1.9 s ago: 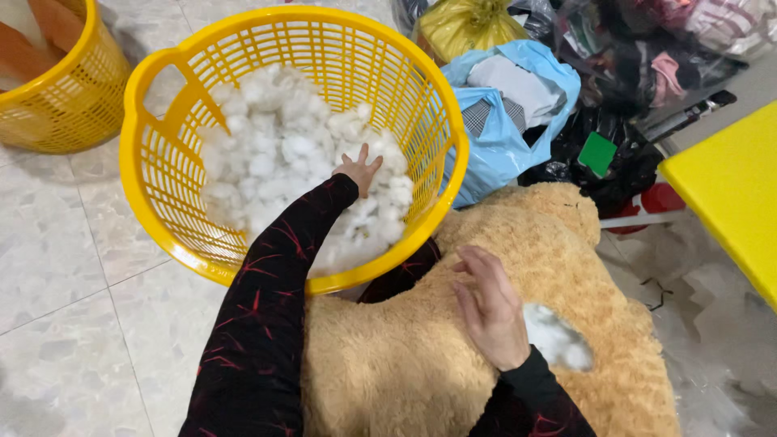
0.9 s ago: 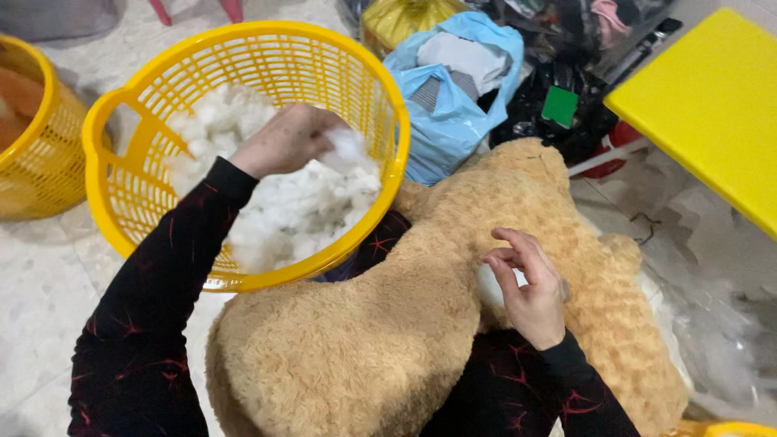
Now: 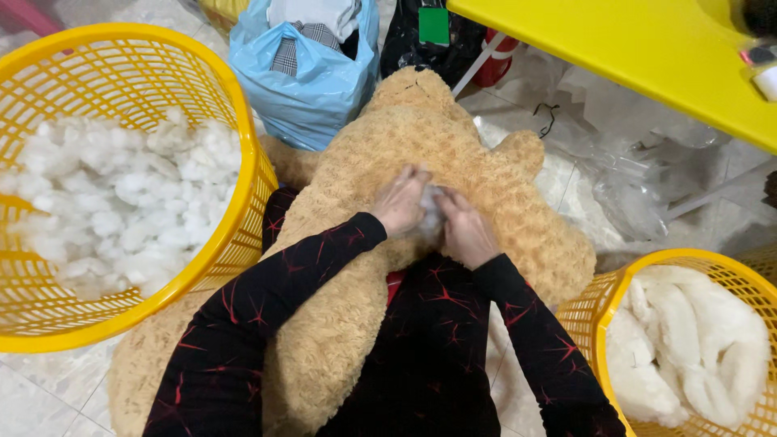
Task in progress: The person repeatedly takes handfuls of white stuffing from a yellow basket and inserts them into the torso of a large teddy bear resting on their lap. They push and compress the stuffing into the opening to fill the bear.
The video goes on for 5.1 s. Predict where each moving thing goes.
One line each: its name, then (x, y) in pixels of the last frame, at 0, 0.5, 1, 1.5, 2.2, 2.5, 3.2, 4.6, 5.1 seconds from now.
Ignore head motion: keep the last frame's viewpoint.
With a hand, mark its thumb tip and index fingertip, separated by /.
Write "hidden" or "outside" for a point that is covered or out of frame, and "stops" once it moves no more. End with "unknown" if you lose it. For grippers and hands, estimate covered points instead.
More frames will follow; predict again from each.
large tan teddy bear: (395, 206) (402, 201) (399, 204) (397, 201) (390, 200) (394, 201) (407, 197) (395, 196) (400, 198)
handful of white stuffing: (430, 206) (432, 196) (427, 205) (432, 202) (403, 198) hidden hidden hidden hidden
left hand: (420, 207)/(428, 173) (416, 214)/(420, 183) (425, 224)/(426, 188) (400, 207)/(398, 205) (388, 222)/(379, 222) (392, 218)/(385, 204) (418, 209)/(414, 189) (445, 188)/(453, 191) (470, 217)/(475, 219)
right hand: (453, 216)/(441, 195) (427, 213)/(425, 184) (428, 209)/(422, 195) (455, 191)/(458, 185) (420, 208)/(412, 185) (412, 209)/(409, 193) (454, 220)/(453, 216) (474, 191)/(479, 189) (475, 200)/(478, 199)

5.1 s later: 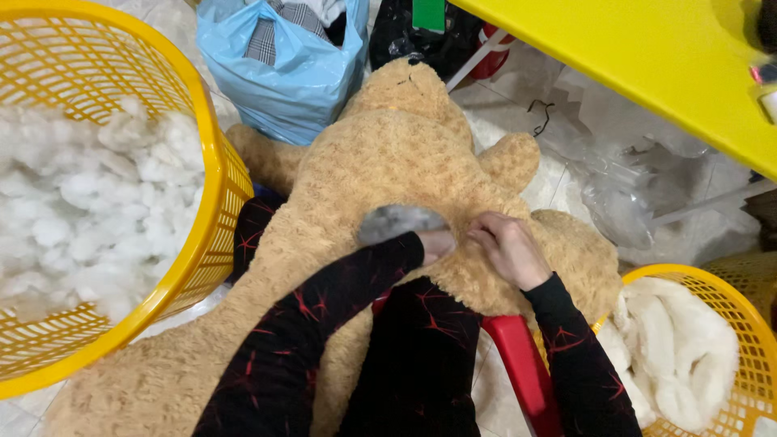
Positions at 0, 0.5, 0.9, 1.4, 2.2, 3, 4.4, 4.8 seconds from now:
large tan teddy bear: (388, 212) (394, 225) (392, 227) (387, 221) (387, 219) (386, 226) (412, 213) (393, 202)
left hand: (462, 239)/(468, 241) (423, 226)/(431, 219) (415, 224)/(412, 209) (415, 199)/(416, 171) (402, 195)/(415, 171) (400, 203)/(410, 192) (494, 285)/(490, 186) (510, 213)/(503, 200)
right hand: (473, 235)/(477, 233) (472, 255)/(462, 231) (413, 254)/(413, 217) (408, 215)/(416, 203) (425, 242)/(429, 245) (449, 296)/(468, 274) (663, 246)/(695, 228) (622, 233)/(671, 210)

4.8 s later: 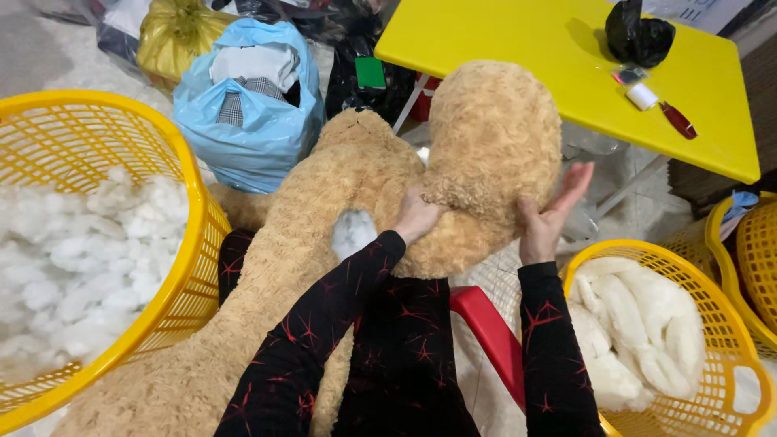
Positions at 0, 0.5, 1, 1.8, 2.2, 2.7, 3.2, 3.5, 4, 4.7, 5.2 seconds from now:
large tan teddy bear: (346, 212) (339, 212) (344, 219) (347, 224) (336, 224) (331, 230) (335, 235) (337, 231) (341, 221) (339, 226) (343, 220)
left hand: (447, 207)/(442, 199) (458, 217)/(454, 200) (415, 193)/(413, 174) (412, 231)/(410, 236) (396, 243)/(394, 236) (363, 266)/(352, 265) (355, 278)/(346, 267) (353, 262)/(345, 268) (344, 235)/(354, 210) (354, 270)/(355, 262) (357, 265)/(348, 255)
right hand: (527, 202)/(558, 177) (485, 216)/(495, 199) (545, 233)/(554, 221) (454, 233)/(464, 236) (451, 219)/(461, 223) (389, 256)/(383, 238) (375, 251)/(382, 234) (368, 241)/(369, 231) (377, 222)/(382, 215) (371, 269)/(364, 260) (343, 232)/(345, 232)

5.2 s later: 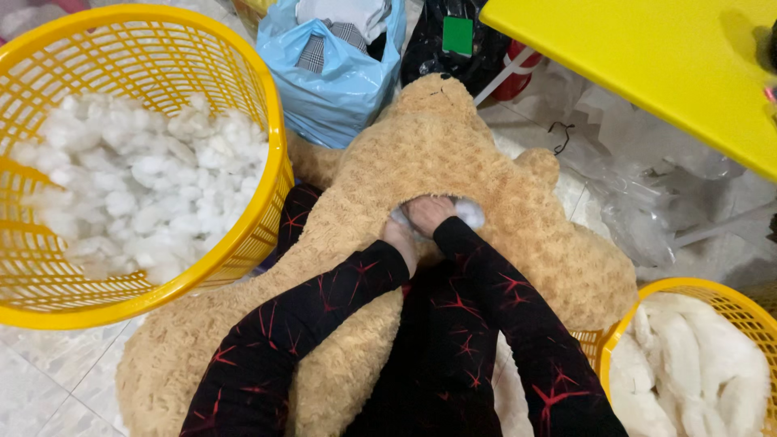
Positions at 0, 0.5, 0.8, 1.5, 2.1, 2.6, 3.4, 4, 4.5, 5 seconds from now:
large tan teddy bear: (410, 200) (415, 209) (408, 210) (405, 209) (405, 214) (411, 213) (393, 217) (405, 234) stops
yellow basket of fluffy white stuffing: (128, 168) (128, 168) (128, 168) (128, 168) (128, 168) (128, 168) (128, 168) (103, 164) (104, 172) (128, 159)
left hand: (414, 249)/(407, 237) (414, 257)/(408, 253) (426, 254)/(419, 214) (401, 253)/(395, 253) (419, 266)/(415, 252) (387, 261)/(384, 257) (380, 275)/(383, 276) (273, 226)/(266, 219) (267, 214)/(263, 201) (168, 306)/(186, 302)
right hand: (410, 214)/(411, 214) (436, 218)/(438, 214) (440, 226)/(445, 207) (442, 253)/(435, 241) (432, 254)/(425, 246) (447, 275)/(446, 271) (429, 296)/(445, 286) (441, 296)/(468, 282) (262, 203)/(220, 182) (248, 257)/(228, 244)

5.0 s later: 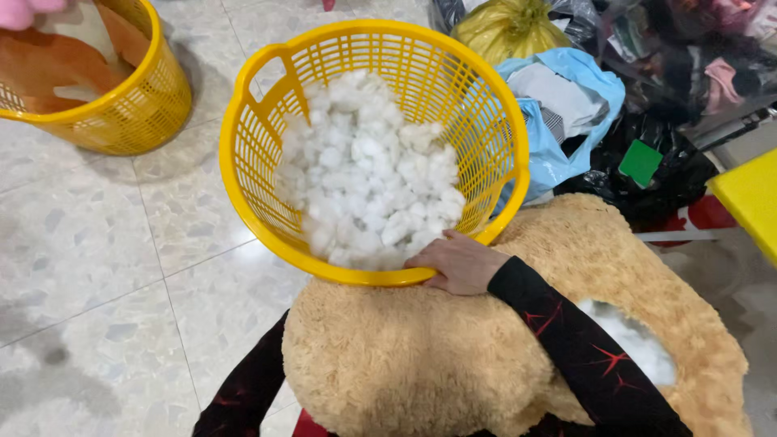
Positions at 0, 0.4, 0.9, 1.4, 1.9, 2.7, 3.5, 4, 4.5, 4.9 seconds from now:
large tan teddy bear: (540, 316) (540, 316) (540, 316) (540, 316) (546, 322) (538, 307) (556, 323) (539, 324) (542, 324) (538, 317)
yellow basket of fluffy white stuffing: (374, 154) (360, 127) (370, 148) (394, 156) stops
left hand: (291, 268)/(303, 272) (298, 262)/(317, 262) (235, 238)/(263, 230) (644, 363)/(674, 356) (543, 415)/(531, 382) (560, 367)/(546, 353) (585, 329)/(600, 315) (582, 313)/(586, 293) (556, 317)/(562, 292) (561, 319)/(559, 281)
right hand: (425, 290)/(408, 266) (414, 270)/(400, 248) (417, 291)/(403, 266) (697, 329)/(691, 301) (615, 431)/(632, 435) (595, 368)/(593, 352) (532, 389)/(545, 332) (513, 391)/(513, 375) (544, 358)/(534, 336) (530, 319)/(532, 317)

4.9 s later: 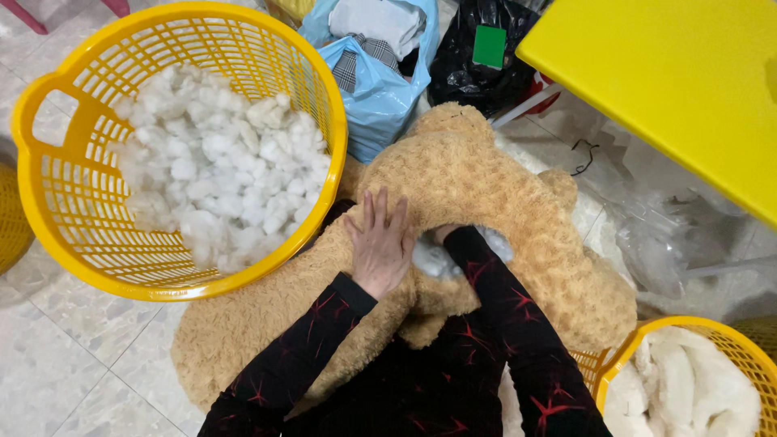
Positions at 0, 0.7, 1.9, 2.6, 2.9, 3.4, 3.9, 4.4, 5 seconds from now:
large tan teddy bear: (431, 231) (441, 232) (411, 233) (429, 251) (429, 240) (429, 240) (429, 240) (443, 232) (437, 236)
handful of white stuffing: hidden hidden hidden hidden hidden (261, 132) (362, 156) (482, 250) (470, 258)
left hand: (410, 232)/(401, 199) (495, 268)/(490, 245) (495, 232)/(495, 226) (296, 171)/(297, 164) (301, 148)/(284, 109) (254, 125)/(250, 126) (321, 142)/(322, 142) (471, 244)/(471, 210) (447, 236)/(447, 236)
right hand: (420, 237)/(425, 233) (499, 294)/(507, 285) (587, 282)/(596, 295) (496, 227)/(506, 208) (467, 243)/(470, 225) (455, 240)/(457, 229) (465, 267)/(502, 205) (487, 265)/(497, 238) (497, 262)/(503, 253)

